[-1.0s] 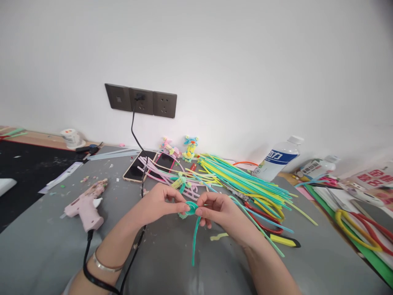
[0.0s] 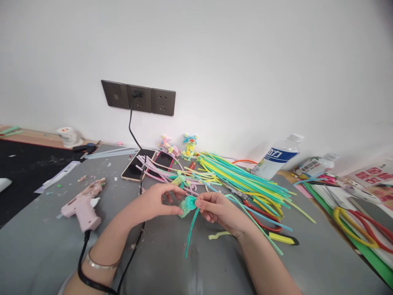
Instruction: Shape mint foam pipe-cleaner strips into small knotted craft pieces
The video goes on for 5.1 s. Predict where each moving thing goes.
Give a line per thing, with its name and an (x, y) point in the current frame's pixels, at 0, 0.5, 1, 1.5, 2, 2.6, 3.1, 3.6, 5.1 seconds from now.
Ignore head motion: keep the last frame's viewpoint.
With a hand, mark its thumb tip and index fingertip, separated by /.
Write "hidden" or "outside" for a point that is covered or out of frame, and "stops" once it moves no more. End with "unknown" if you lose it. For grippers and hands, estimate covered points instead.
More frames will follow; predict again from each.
pale mint bundled pipe-cleaner piece: (184, 209) (185, 204) (185, 191) (184, 191) (185, 191) (186, 188) (188, 188) (187, 188) (189, 193)
left hand: (185, 212)/(187, 196) (186, 214)/(186, 201) (185, 198)/(193, 187) (182, 198)/(195, 187) (190, 203)/(196, 186) (192, 197)/(192, 183) (193, 198)/(195, 184) (191, 194)/(192, 185) (194, 204)/(195, 189)
right hand: (194, 202)/(201, 211) (198, 196)/(207, 205) (198, 194)/(203, 204) (194, 195)/(200, 204) (194, 193)/(200, 202) (191, 197)/(197, 203) (189, 200)/(198, 205) (191, 196)/(197, 203) (196, 203)/(201, 205)

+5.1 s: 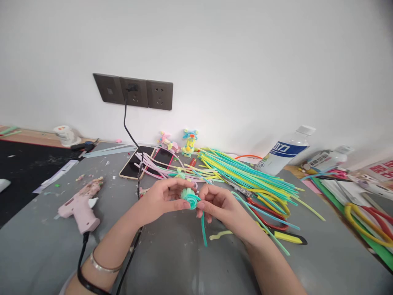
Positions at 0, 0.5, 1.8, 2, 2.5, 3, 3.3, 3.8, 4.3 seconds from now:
teal pipe cleaner with spiral coil: (192, 201) (191, 200) (195, 210) (195, 209) (195, 210) (193, 210) (191, 210) (190, 214) (192, 214)
pale mint bundled pipe-cleaner piece: (187, 194) (188, 190) (191, 197) (191, 196) (193, 198) (192, 203) (189, 205) stops
left hand: (192, 204)/(194, 188) (191, 204)/(194, 182) (189, 213)/(198, 185) (189, 210)/(197, 185) (186, 205)/(199, 193) (182, 203)/(200, 201) (182, 205)/(200, 204) (185, 208)/(189, 213) (187, 205)/(193, 204)
right hand: (194, 203)/(201, 204) (193, 205)/(201, 208) (203, 209)/(206, 220) (202, 206)/(196, 223) (201, 208)/(197, 217) (197, 208)/(200, 213) (197, 209)/(200, 212) (198, 212)/(199, 214) (201, 212)/(203, 212)

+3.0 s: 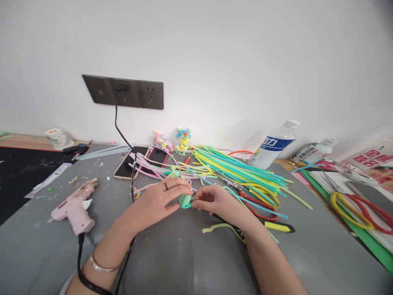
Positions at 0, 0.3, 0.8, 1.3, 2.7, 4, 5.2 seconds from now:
left hand: (175, 200)/(192, 197) (176, 202)/(193, 200) (179, 204)/(183, 209) (181, 201)/(187, 200) (185, 203)/(186, 206) (182, 202)/(190, 206) (178, 202)/(190, 176)
right hand: (190, 204)/(193, 208) (191, 205)/(194, 208) (192, 207)/(193, 210) (195, 208)/(197, 208) (195, 194)/(193, 196) (194, 195)/(190, 198) (175, 197)/(177, 203)

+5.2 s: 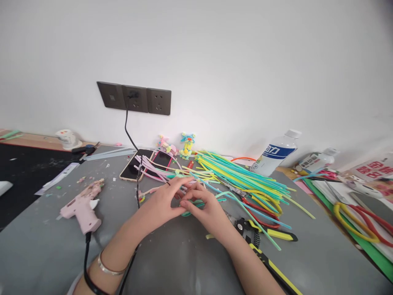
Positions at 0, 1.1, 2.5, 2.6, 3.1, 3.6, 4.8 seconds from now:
left hand: (182, 205)/(194, 180) (186, 205)/(195, 185) (151, 160)/(155, 153) (169, 173)/(172, 168) (186, 205)/(188, 201) (182, 202)/(187, 197) (182, 203)/(187, 198)
right hand: (180, 200)/(182, 206) (241, 167)/(240, 180) (187, 208)/(185, 202) (187, 208)/(186, 202) (193, 212)/(192, 199) (202, 197)/(204, 197) (193, 194)/(198, 199)

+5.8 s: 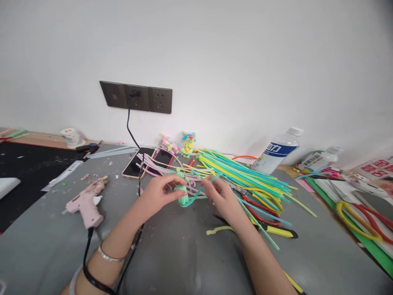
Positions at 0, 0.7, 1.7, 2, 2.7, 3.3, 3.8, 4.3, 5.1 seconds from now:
teal pipe cleaner with spiral coil: (185, 204) (186, 217) (186, 180) (179, 177) (194, 198) (186, 204) (186, 205) (184, 198) (190, 216)
pale mint bundled pipe-cleaner piece: (182, 193) (183, 210) (178, 179) (175, 182) (186, 192) (183, 198) (183, 199) (182, 191) (188, 208)
left hand: (186, 192)/(186, 189) (189, 212)/(186, 213) (176, 174)/(177, 173) (177, 173)/(178, 172) (187, 192)/(186, 186) (186, 201)/(191, 199) (187, 200)/(189, 200) (184, 183)/(184, 181) (192, 210)/(198, 212)
right hand: (202, 179)/(206, 191) (224, 171)/(212, 180) (255, 164)/(234, 166) (245, 165)/(224, 168) (196, 189)/(195, 190) (195, 192)/(197, 198) (192, 193)/(195, 200) (192, 199)/(197, 188) (193, 193)/(199, 195)

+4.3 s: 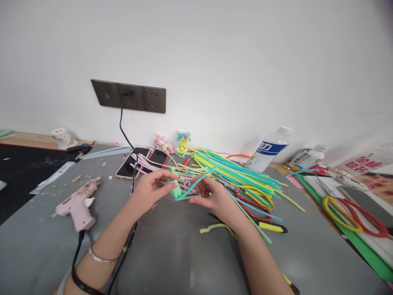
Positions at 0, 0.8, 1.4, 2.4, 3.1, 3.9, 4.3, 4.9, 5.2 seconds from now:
teal pipe cleaner with spiral coil: (179, 197) (184, 215) (180, 190) (187, 211) (186, 206) (194, 204) (196, 209) (192, 192) (185, 179)
pale mint bundled pipe-cleaner piece: (176, 190) (182, 207) (172, 186) (184, 204) (181, 199) (186, 199) (187, 203) (182, 192) (177, 185)
left hand: (178, 183)/(178, 180) (187, 210)/(193, 211) (177, 178)/(179, 182) (185, 205)/(187, 206) (181, 197)/(182, 194) (184, 192)/(187, 189) (185, 200)/(190, 194) (181, 189)/(177, 188) (177, 180)/(174, 180)
right hand: (187, 199)/(192, 187) (187, 192)/(194, 194) (199, 180)/(195, 175) (193, 183)/(202, 198) (202, 175)/(203, 188) (197, 187)/(198, 190) (196, 190)/(201, 193) (198, 183)/(203, 189) (194, 185)/(200, 191)

